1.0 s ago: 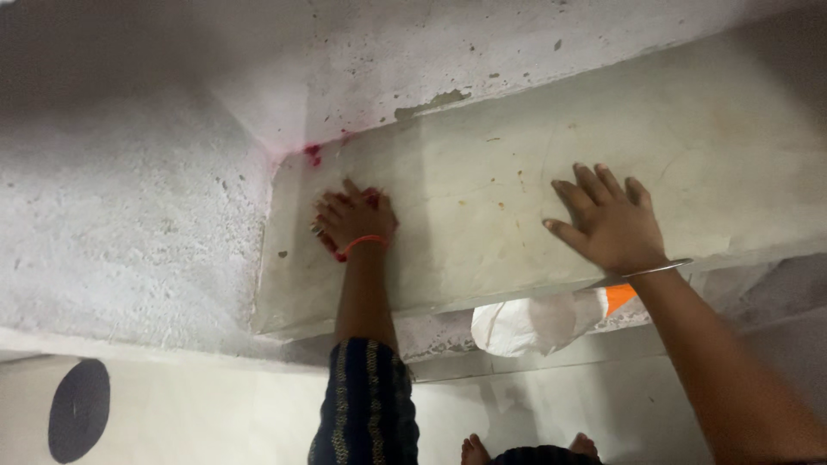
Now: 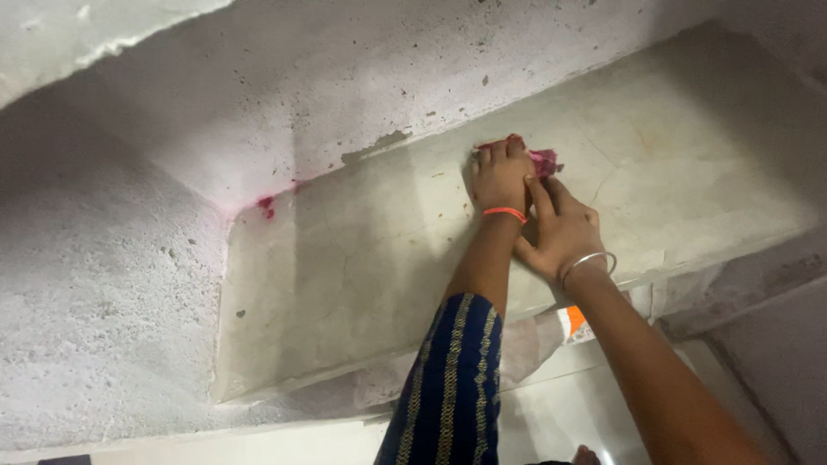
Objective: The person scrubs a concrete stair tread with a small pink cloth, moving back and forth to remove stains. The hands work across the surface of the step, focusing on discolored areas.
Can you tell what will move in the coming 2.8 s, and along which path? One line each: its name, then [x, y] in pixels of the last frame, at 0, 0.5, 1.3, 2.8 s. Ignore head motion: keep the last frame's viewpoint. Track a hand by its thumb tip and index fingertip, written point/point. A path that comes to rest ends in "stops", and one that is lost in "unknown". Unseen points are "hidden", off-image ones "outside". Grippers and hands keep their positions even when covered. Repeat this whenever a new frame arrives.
small pink cloth: [521, 161] [522, 154] [350, 187] [491, 193]
left hand: [527, 154]/[516, 141] [532, 167]/[531, 134] [362, 190]/[345, 168] [512, 208]/[491, 177]
right hand: [510, 239]/[533, 177] [509, 240]/[529, 186] [519, 240]/[533, 204] [523, 231]/[538, 199]

